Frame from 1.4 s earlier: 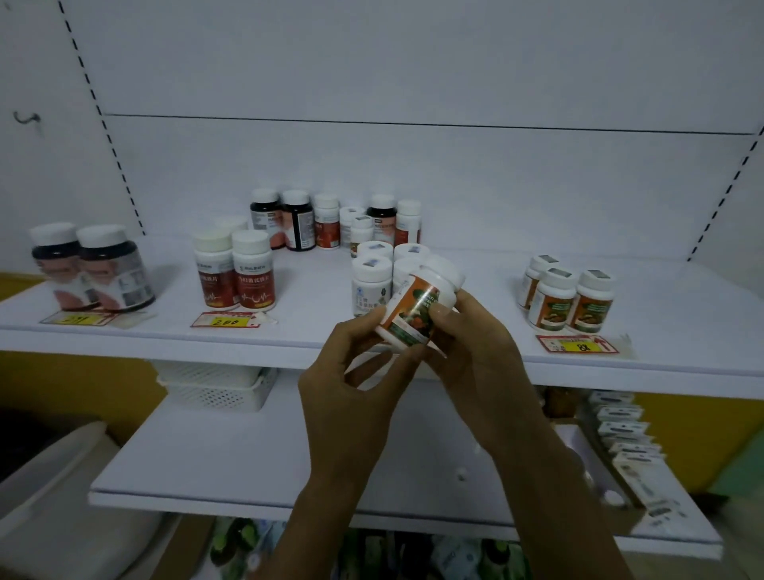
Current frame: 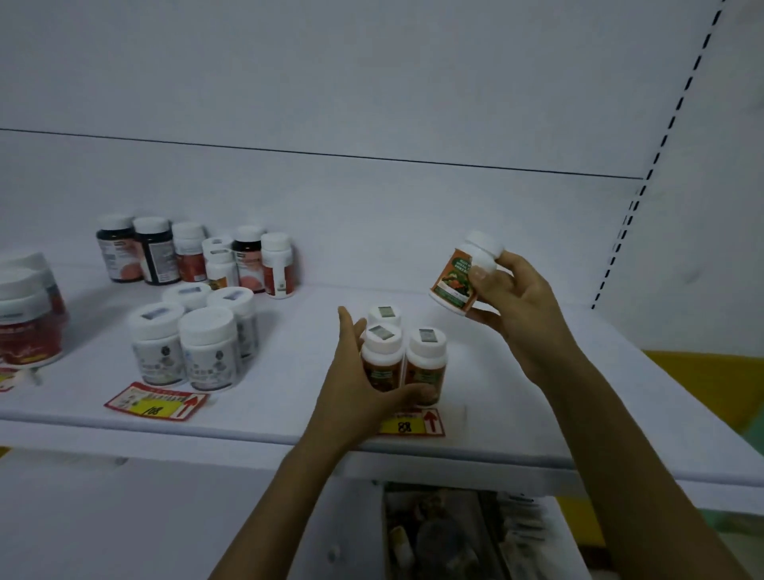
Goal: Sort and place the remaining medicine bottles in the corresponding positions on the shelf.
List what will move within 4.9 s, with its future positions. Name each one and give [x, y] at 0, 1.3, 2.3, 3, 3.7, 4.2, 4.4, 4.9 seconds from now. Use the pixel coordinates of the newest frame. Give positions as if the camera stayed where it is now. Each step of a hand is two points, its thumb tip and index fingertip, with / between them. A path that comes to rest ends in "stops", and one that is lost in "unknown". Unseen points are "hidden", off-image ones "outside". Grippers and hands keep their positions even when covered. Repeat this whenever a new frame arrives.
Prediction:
small white bottle with orange-green label: [464, 274] [424, 332] hidden hidden hidden hidden [430, 335] [430, 335]
small white bottle with orange-green label: [221, 268] [221, 268] [221, 268] [218, 277] [182, 264] [166, 237] [164, 239] [152, 233]
left hand: [432, 388]/[349, 297] [419, 371]/[372, 314] [187, 231]/[169, 199] [164, 275]/[170, 262] [150, 264]/[140, 246] [124, 249]/[148, 250] [132, 252]/[138, 245] [139, 261]/[111, 236]
right hand: [474, 271]/[477, 251] [449, 354]/[431, 314] [208, 227]/[207, 205] [194, 261]/[213, 250] [174, 241]/[189, 245] [160, 210]/[154, 206] [147, 200]/[163, 211] [149, 212]/[144, 204]

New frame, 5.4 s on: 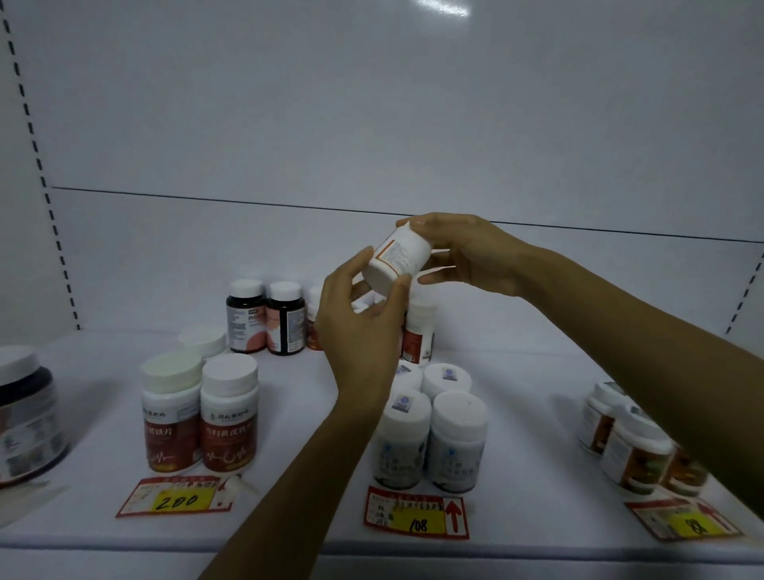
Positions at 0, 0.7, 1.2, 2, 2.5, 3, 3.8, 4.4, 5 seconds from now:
small white bottle with orange-green label: [398, 257] [604, 279] [589, 362] [582, 376] [580, 391] stops
white bottle with red label: [418, 332] [418, 332] [418, 332] [418, 332] [419, 333] [421, 334] [432, 271] [438, 477] [409, 443]
left hand: [401, 276]/[365, 245] [567, 296]/[587, 302] [587, 386]/[575, 375] [584, 398]/[595, 397] [548, 292]/[522, 279] [421, 301]/[413, 293] [446, 304]/[404, 245] outside/[436, 493] outside/[339, 565]
right hand: [411, 225]/[395, 230] [615, 249]/[591, 250] [592, 349]/[583, 340] [583, 364]/[577, 366] [519, 303]/[513, 301] [408, 300]/[420, 282] [435, 261]/[430, 219] outside/[535, 413] [478, 567]/[451, 391]

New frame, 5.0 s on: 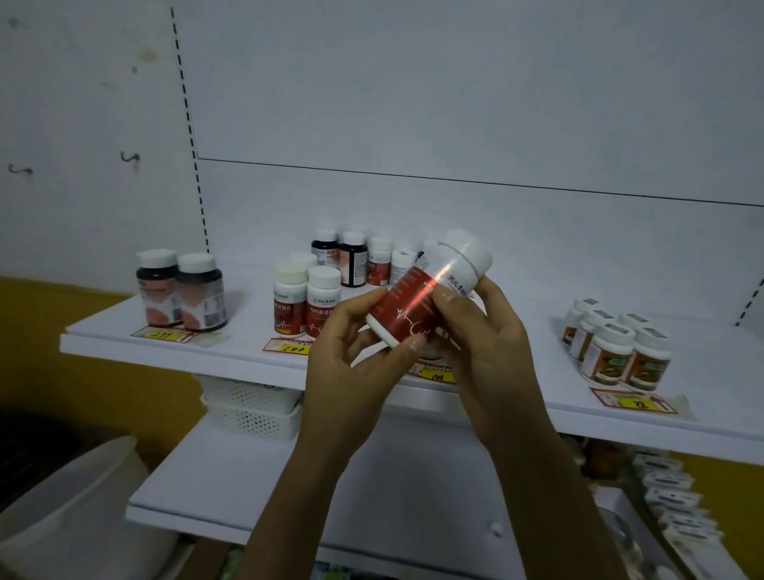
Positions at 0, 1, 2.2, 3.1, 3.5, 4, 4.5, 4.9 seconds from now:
white bottle with red label: [427, 291] [360, 271] [336, 271] [337, 271] [336, 268] [334, 269] hidden hidden
left hand: [418, 344]/[392, 294] [313, 325]/[300, 276] [311, 324]/[297, 280] [306, 316]/[295, 282] [307, 320]/[296, 283] [296, 294]/[273, 256] [356, 248]/[349, 203] [390, 259]/[393, 221]
right hand: [442, 294]/[450, 261] [343, 271]/[365, 252] [344, 289]/[334, 290] [352, 291]/[345, 293] [352, 293]/[341, 298] [359, 274]/[353, 277] [373, 222]/[387, 229] [421, 246]/[430, 231]

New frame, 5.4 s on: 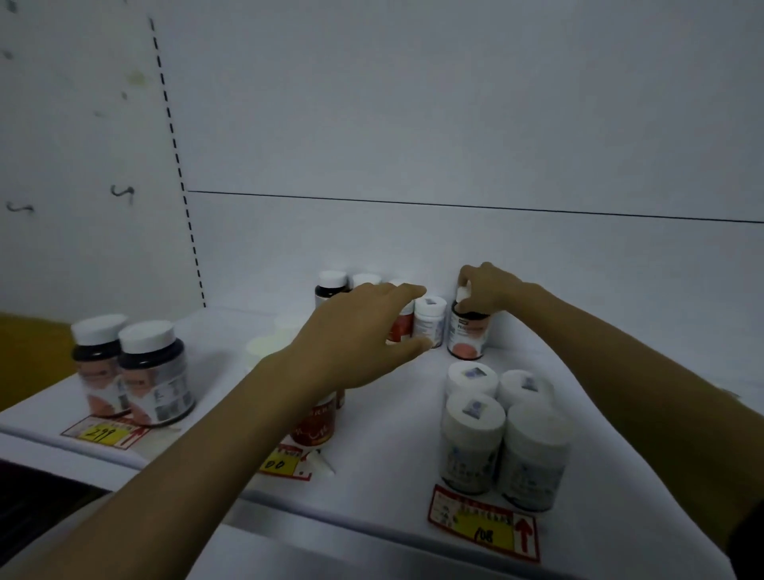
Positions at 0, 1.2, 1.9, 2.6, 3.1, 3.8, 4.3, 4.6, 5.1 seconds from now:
dark bottle with pink label and white cap: [469, 325] [136, 381] outside outside [85, 228] [162, 319] [178, 319] [172, 319] [148, 324]
left hand: [436, 330]/[431, 273] [194, 470]/[89, 382] outside outside outside/[19, 254] [86, 379]/[128, 335] [70, 385]/[130, 347] [73, 382]/[133, 341] [92, 381]/[132, 336]
right hand: [455, 307]/[463, 281] [180, 394]/[208, 313] outside outside [83, 197]/[136, 194] [144, 304]/[168, 296] [156, 287]/[197, 297] [149, 294]/[189, 294] [119, 305]/[170, 303]

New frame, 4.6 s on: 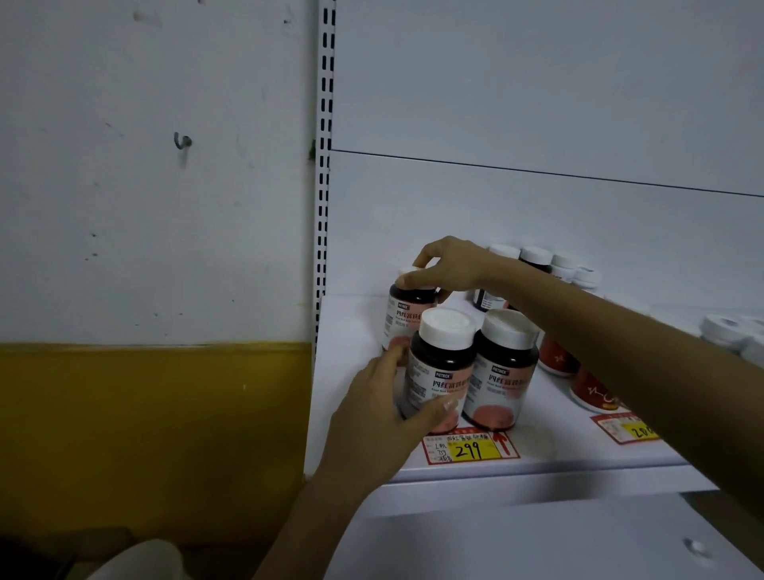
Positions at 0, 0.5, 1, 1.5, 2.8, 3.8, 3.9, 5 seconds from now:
dark bottle with pink label and white cap: [409, 310] [419, 318] [420, 319] hidden [427, 309] stops
white bottle with red label: hidden hidden hidden hidden [671, 281] [593, 281] [604, 272] outside
left hand: [455, 397]/[419, 340] [453, 392]/[416, 334] [460, 395]/[417, 334] [582, 288]/[535, 192] [701, 284]/[659, 236] [686, 275]/[652, 233] [686, 267]/[653, 224] outside
right hand: [395, 282]/[413, 278] [405, 297]/[426, 291] [413, 288]/[425, 290] [539, 270]/[536, 237] [694, 283]/[670, 257] [584, 270]/[577, 254] [597, 255]/[587, 242] [762, 208]/[751, 213]

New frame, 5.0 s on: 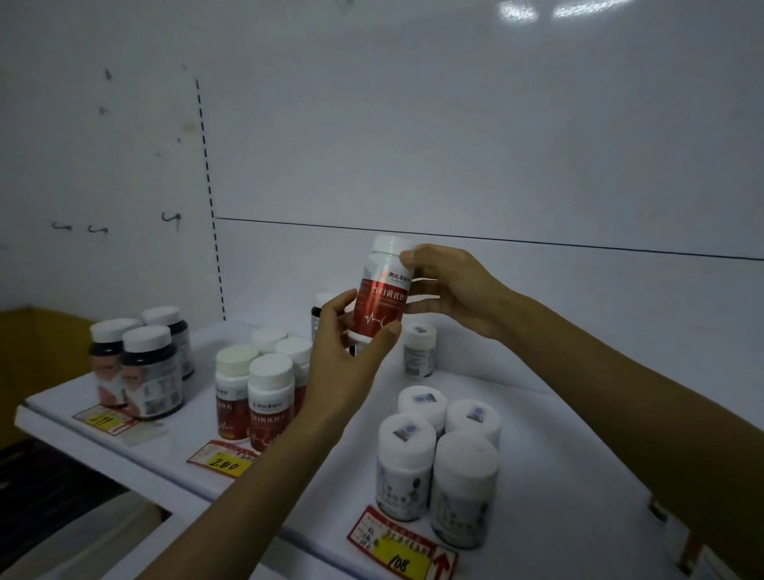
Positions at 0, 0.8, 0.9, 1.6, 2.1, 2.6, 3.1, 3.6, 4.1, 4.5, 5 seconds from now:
white bottle with red label: [382, 291] [348, 308] [334, 308] [312, 334] [310, 334] hidden hidden hidden [295, 328] stops
white bottle with white label and blue logo: [419, 350] [419, 350] [419, 350] [419, 350] [419, 350] [419, 350] [419, 353] [405, 329] [412, 309] [442, 315] [556, 374]
left hand: [394, 321]/[359, 285] [272, 330]/[286, 315] [258, 330]/[277, 321] [254, 339]/[271, 338] [252, 337]/[270, 336] [314, 323]/[337, 305] [356, 318]/[371, 296] [365, 316]/[373, 292] [378, 331]/[386, 282] [413, 332]/[414, 284] [565, 412]/[527, 352]
right hand: [399, 260]/[394, 265] [338, 284]/[351, 272] [323, 287]/[338, 273] [277, 320]/[299, 327] [285, 315]/[295, 326] [370, 301]/[386, 294] [409, 355]/[412, 321] [385, 301]/[412, 301] [403, 253]/[418, 304] [450, 253]/[445, 302] [619, 319]/[568, 363]

